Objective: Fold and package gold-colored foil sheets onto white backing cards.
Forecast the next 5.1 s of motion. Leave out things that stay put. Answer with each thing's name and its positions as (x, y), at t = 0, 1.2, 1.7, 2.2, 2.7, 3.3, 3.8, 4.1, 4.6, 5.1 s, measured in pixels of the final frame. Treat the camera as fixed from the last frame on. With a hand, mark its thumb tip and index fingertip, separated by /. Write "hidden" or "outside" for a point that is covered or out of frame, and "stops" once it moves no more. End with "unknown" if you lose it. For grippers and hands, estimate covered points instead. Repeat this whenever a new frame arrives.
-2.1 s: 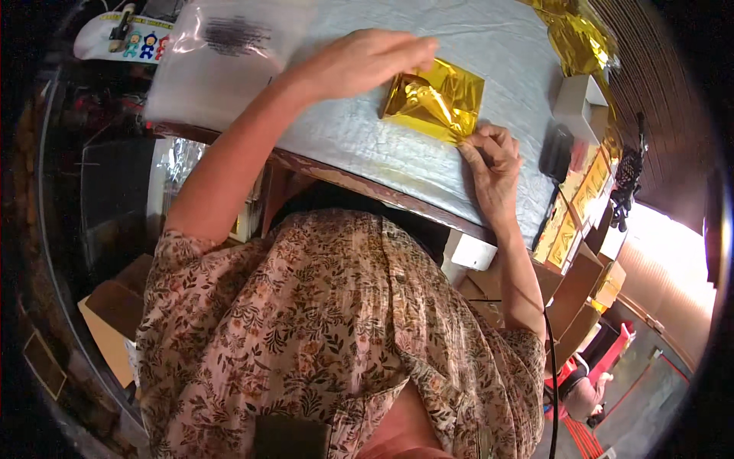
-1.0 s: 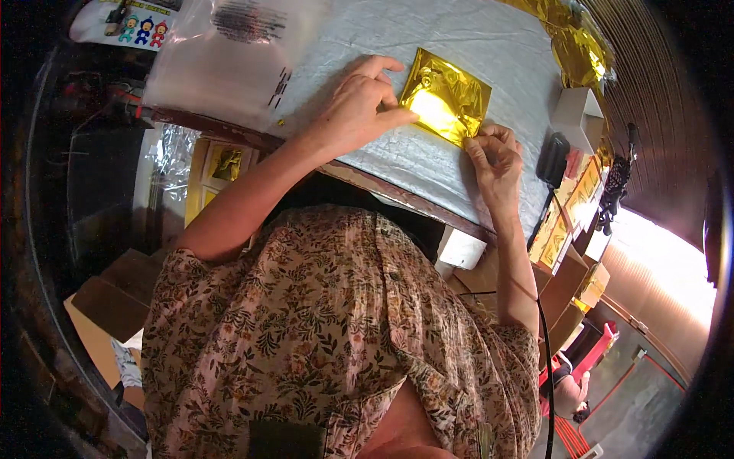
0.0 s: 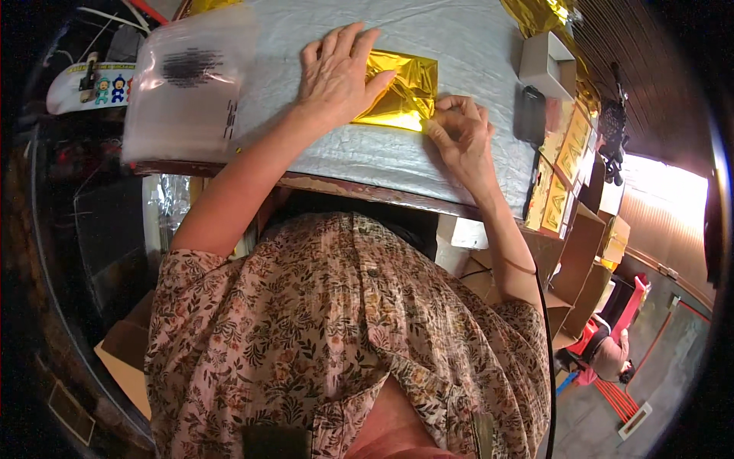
folded gold foil sheet: (397, 91) (399, 94) (389, 90) (390, 89) (396, 88) (392, 89) (400, 87) (397, 87) (398, 82) (396, 105)
left hand: (388, 73)/(374, 31) (388, 76)/(374, 33) (359, 58)/(347, 21) (364, 108)/(356, 52) (387, 106)/(393, 59) (381, 104)/(389, 60) (383, 102)/(388, 56) (383, 98)/(387, 50) (364, 107)/(352, 107) (329, 49)/(338, 39)
right hand: (429, 127)/(432, 125) (438, 130)/(446, 119) (368, 149)/(397, 92) unknown

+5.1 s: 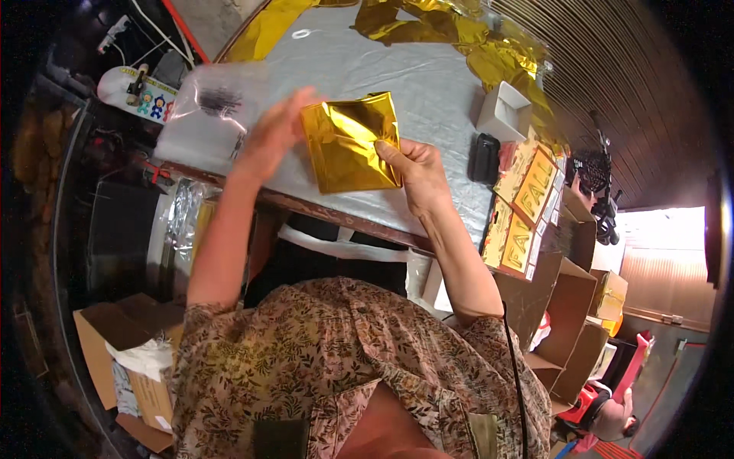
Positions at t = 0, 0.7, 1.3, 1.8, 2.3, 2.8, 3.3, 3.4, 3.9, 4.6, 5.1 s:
folded gold foil sheet: (353, 143) (378, 183) (399, 192) (416, 192) (394, 198) (424, 191) (484, 213) (530, 234) (588, 328) (569, 340) (542, 268)
white backing card with printed front: (531, 180) (531, 180) (531, 180) (531, 180) (531, 180) (531, 180) (531, 180) (531, 180) (531, 180) (543, 180) (513, 204)
left hand: (307, 99)/(319, 94) (363, 145)/(383, 151) (381, 134)/(414, 145) (392, 131)/(420, 142) (458, 173)/(434, 163) (426, 125)/(413, 140) (454, 163)/(452, 162) (474, 240)/(472, 235) outside (519, 205)/(520, 197) (542, 151)/(527, 151)
right hand: (377, 146)/(371, 156) (429, 150)/(422, 151) (455, 184)/(444, 183) (445, 209)/(442, 212) (428, 213)/(426, 214) (453, 211)/(449, 213) (504, 243)/(499, 244) (536, 265)/(531, 263) (566, 331)/(573, 320) (550, 343)/(555, 331) (552, 286)/(549, 273)

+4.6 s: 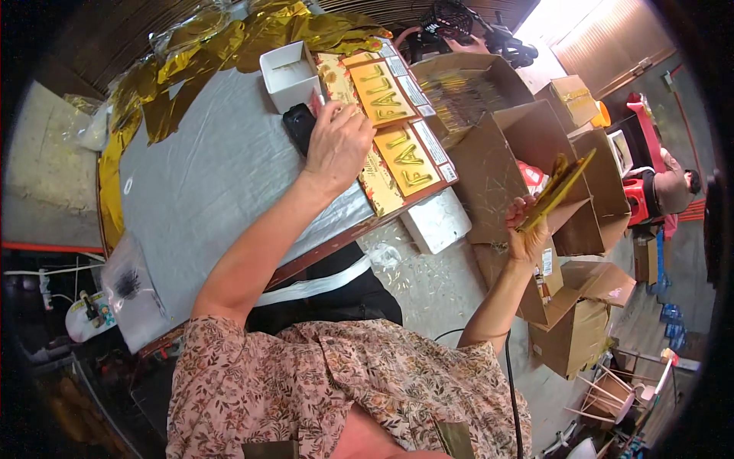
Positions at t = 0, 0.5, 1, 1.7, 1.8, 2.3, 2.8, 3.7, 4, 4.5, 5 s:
folded gold foil sheet: (557, 190) (427, 178) (288, 184) (226, 218) (227, 223) (234, 245) (235, 246) (248, 233) (249, 235) (250, 233) (323, 158)
white backing card with printed front: (373, 88) (325, 164) (268, 198) (226, 220) (226, 225) (231, 245) (232, 252) (246, 239) (247, 240) (247, 239) (260, 213)
left hand: (371, 135)/(365, 127) (269, 105)/(272, 116) (177, 202)/(228, 181) (209, 240)/(224, 215) (212, 243)/(223, 218) (220, 264)/(225, 238) (219, 268)/(225, 241) (223, 274)/(226, 242) (227, 277)/(229, 246) (219, 277)/(224, 246) (187, 264)/(222, 247)
right hand: (539, 212)/(535, 194) (457, 183)/(440, 174) (338, 183)/(331, 182) (260, 206)/(270, 217) (258, 210)/(268, 219) (234, 196)/(248, 191) (242, 194)/(260, 177) (285, 213)/(287, 215) (284, 215)/(287, 217) (289, 212)/(289, 214) (320, 187)/(305, 178)

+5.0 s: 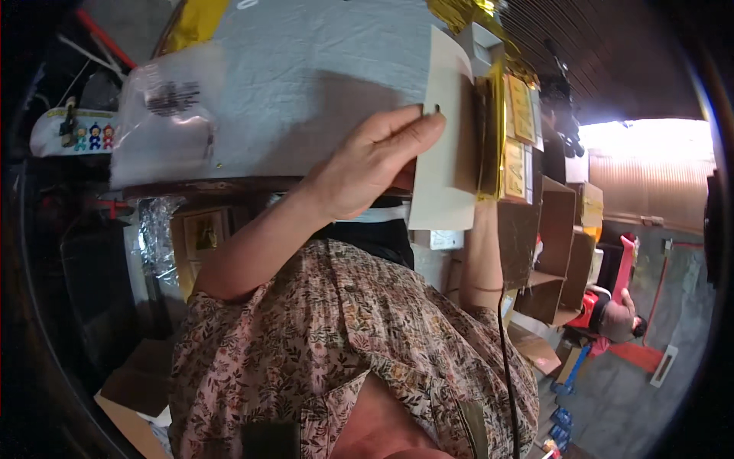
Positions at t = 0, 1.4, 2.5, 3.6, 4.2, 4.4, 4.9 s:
folded gold foil sheet: (493, 132) (467, 128) (447, 178) (395, 183) (366, 101) (357, 98) (357, 101)
white backing card with printed front: (448, 132) (453, 125) (438, 171) (395, 182) (366, 106) (357, 103) (355, 103)
small coil of white ribbon: (247, 3) (454, 63) hidden hidden hidden hidden hidden
left hand: (431, 122)/(450, 136) (430, 73)/(425, 69) (417, 159)/(423, 127) (396, 123)/(393, 71) (330, 90)/(326, 75) (322, 91)/(316, 78) (323, 96)/(314, 79)
right hand: (477, 147)/(460, 131) (498, 145)/(489, 138) (479, 188)/(470, 179) (434, 188)/(427, 183) (399, 102)/(402, 118) (387, 100)/(395, 108) (375, 118)/(377, 84)

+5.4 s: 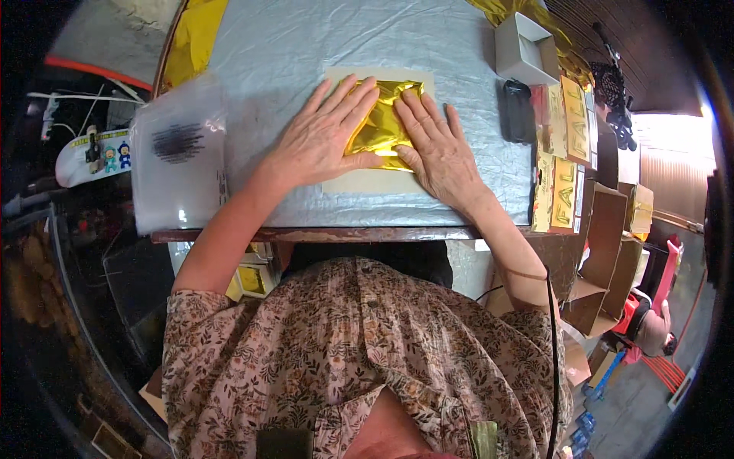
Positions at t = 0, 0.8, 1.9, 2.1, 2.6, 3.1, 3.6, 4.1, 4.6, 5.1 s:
thin clear plastic straw: hidden hidden hidden hidden hidden (436, 61) (421, 68) (417, 73) (408, 66) (410, 68)
left hand: (377, 159)/(374, 88) (410, 156)/(415, 92) (411, 162)/(418, 101) (410, 163)/(419, 103) (408, 163)/(418, 103) (411, 163)/(418, 105) stops

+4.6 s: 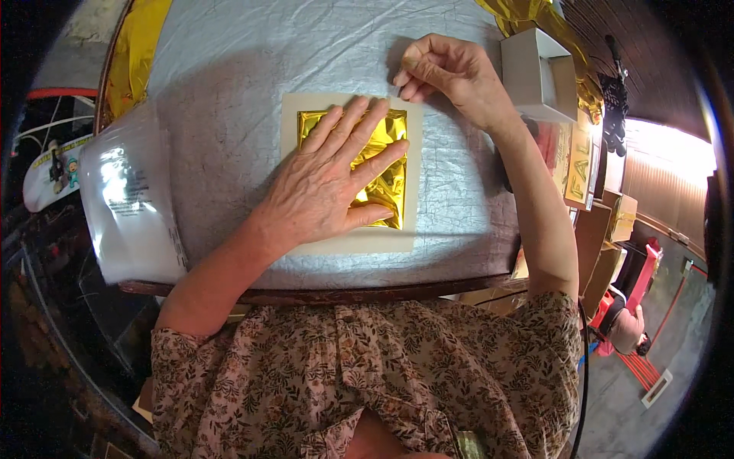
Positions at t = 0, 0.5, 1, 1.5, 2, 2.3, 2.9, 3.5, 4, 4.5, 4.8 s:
thin clear plastic straw: (392, 88) (395, 92) (392, 91) (390, 91) (391, 92) (396, 93) (562, 64) (407, 89) (400, 89) stops
right hand: (406, 63)/(401, 70) (410, 60)/(402, 70) (408, 59)/(401, 69) (392, 58)/(393, 69) (386, 69)/(395, 81) (397, 72)/(401, 83) (570, 73)/(574, 64) (427, 72)/(419, 69) (420, 68)/(412, 70) (409, 67)/(407, 72) (406, 68)/(405, 73)

